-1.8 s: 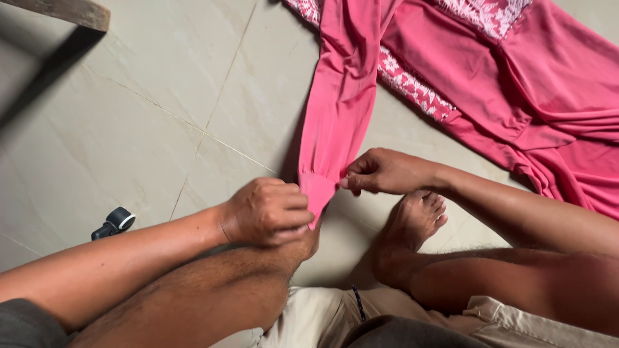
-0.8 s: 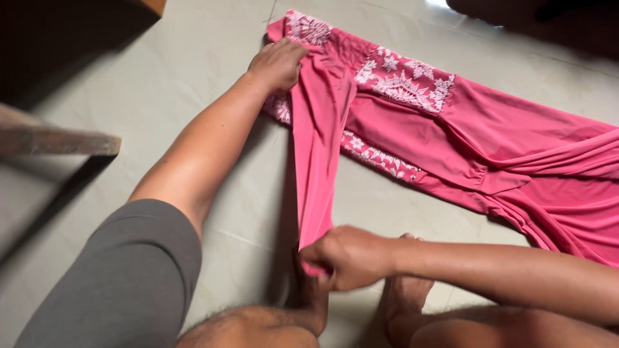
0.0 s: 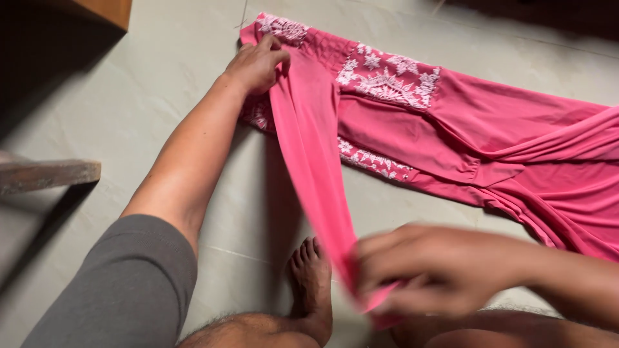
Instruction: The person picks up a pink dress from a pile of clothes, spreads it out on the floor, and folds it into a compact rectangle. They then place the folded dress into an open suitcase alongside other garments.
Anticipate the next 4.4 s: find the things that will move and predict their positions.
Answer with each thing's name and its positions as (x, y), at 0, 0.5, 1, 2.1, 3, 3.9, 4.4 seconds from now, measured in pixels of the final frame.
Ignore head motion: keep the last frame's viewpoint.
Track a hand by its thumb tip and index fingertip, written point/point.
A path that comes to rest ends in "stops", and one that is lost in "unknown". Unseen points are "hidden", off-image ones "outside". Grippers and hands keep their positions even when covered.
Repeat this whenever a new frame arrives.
pink dress with white lace: (484, 150) (507, 155) (519, 163) (507, 176) (516, 198) (535, 242) (549, 251)
left hand: (270, 69)/(285, 67) (287, 84)/(291, 65) (298, 65)/(295, 51) (363, 139)/(374, 120) (423, 191)/(427, 174) (503, 274)/(516, 257) (564, 334)/(576, 323)
right hand: (394, 306)/(379, 300) (521, 144)/(521, 137) (534, 136)/(533, 131) (502, 183)/(508, 189) (521, 255)/(520, 253) outside outside

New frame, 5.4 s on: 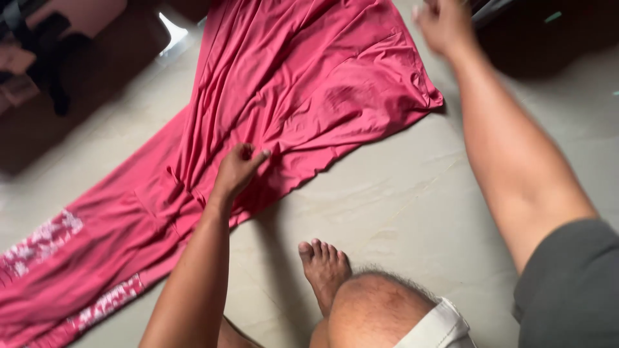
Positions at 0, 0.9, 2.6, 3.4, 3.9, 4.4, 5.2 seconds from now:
pink dress with white lace: (184, 176) (184, 168) (187, 169) (186, 156) (197, 155) (197, 145) (200, 155)
left hand: (263, 152)/(253, 155) (258, 163)/(246, 161) (226, 179)/(215, 174) (218, 173)/(213, 171) (241, 187)/(230, 170) (267, 184)/(250, 162) (269, 191)/(253, 169)
right hand: (413, 22)/(428, 28) (391, 83)/(387, 70) unknown

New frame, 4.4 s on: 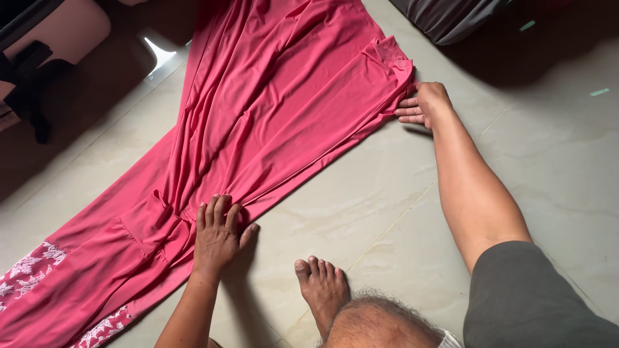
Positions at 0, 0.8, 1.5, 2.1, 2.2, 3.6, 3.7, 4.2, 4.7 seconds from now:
pink dress with white lace: (179, 193) (183, 202) (177, 205) (184, 208) (184, 208) (70, 220) (72, 218) (130, 203) (110, 212)
left hand: (255, 226)/(235, 204) (258, 232)/(239, 210) (256, 235)/(237, 212) (205, 192)/(193, 167) (162, 174)/(150, 161) (119, 166)/(112, 164) (135, 178)/(126, 175) (180, 214)/(181, 199) (156, 184)/(139, 163)
right hand: (414, 87)/(409, 93) (429, 77)/(430, 66) (382, 90)/(391, 63) (289, 112)/(281, 86) (260, 111)/(249, 90) outside (257, 3)/(254, 3) (320, 128)/(316, 122) (259, 56)/(286, 15)

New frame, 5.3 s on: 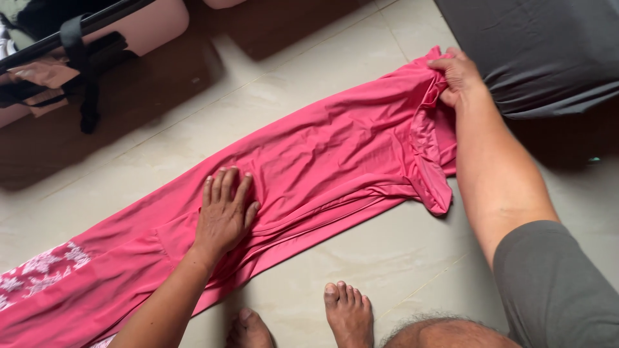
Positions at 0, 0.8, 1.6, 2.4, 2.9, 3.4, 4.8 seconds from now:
pink dress with white lace: (198, 213) (224, 212) (220, 205) (222, 205) (251, 194) (238, 201) (233, 206)
left hand: (258, 203)/(246, 173) (264, 227)/(270, 215) (265, 229)/(264, 219) (258, 243)/(266, 221) (269, 237)/(275, 218) (262, 241)/(259, 226) (228, 194)/(221, 194)
right hand: (435, 56)/(446, 43) (465, 59)/(478, 48) (435, 99)/(443, 101) (456, 134)/(466, 139) (533, 174)/(530, 176) (525, 173)/(540, 162) (448, 55)/(451, 54)

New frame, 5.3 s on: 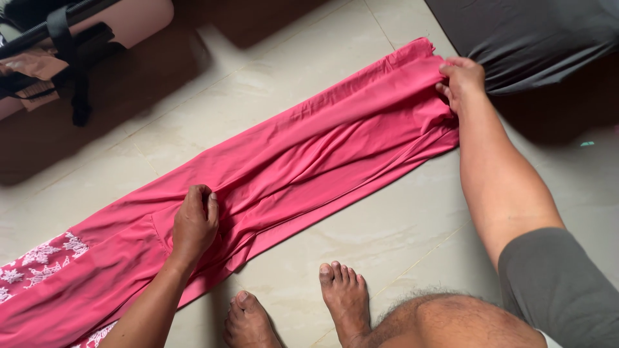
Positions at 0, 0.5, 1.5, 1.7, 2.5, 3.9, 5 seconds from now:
pink dress with white lace: (222, 198) (217, 190) (223, 175) (226, 176) (225, 186) (222, 185) (220, 188)
left hand: (213, 194)/(205, 191) (218, 202)/(212, 197) (248, 206)/(243, 188) (251, 202)/(248, 193) (269, 219)/(266, 208) (261, 214)/(258, 207) (248, 217)/(248, 203)
right hand: (442, 61)/(447, 52) (455, 81)/(461, 71) (433, 87)/(437, 114) (426, 86)/(434, 106) (437, 119)/(431, 110) (447, 99)/(447, 97) (419, 107)/(413, 89)

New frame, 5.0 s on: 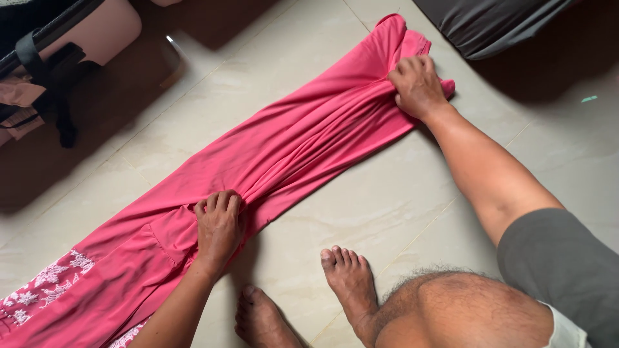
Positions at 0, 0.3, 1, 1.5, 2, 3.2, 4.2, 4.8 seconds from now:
pink dress with white lace: (208, 189) (208, 192) (208, 190) (206, 191) (222, 187) (293, 209) (285, 203) (271, 208)
left hand: (239, 214)/(238, 200) (241, 216)/(239, 189) (241, 217)/(242, 195) (246, 215)/(244, 193) (271, 218)/(259, 188) (461, 122)/(456, 98) (448, 110)/(451, 64) (335, 108)/(330, 81)
right hand: (401, 88)/(394, 69) (403, 103)/(385, 74) (404, 87)/(389, 53) (418, 47)/(418, 36) (466, 76)/(481, 77) (475, 112)/(470, 116) (434, 87)/(450, 81) (296, 108)/(298, 76)

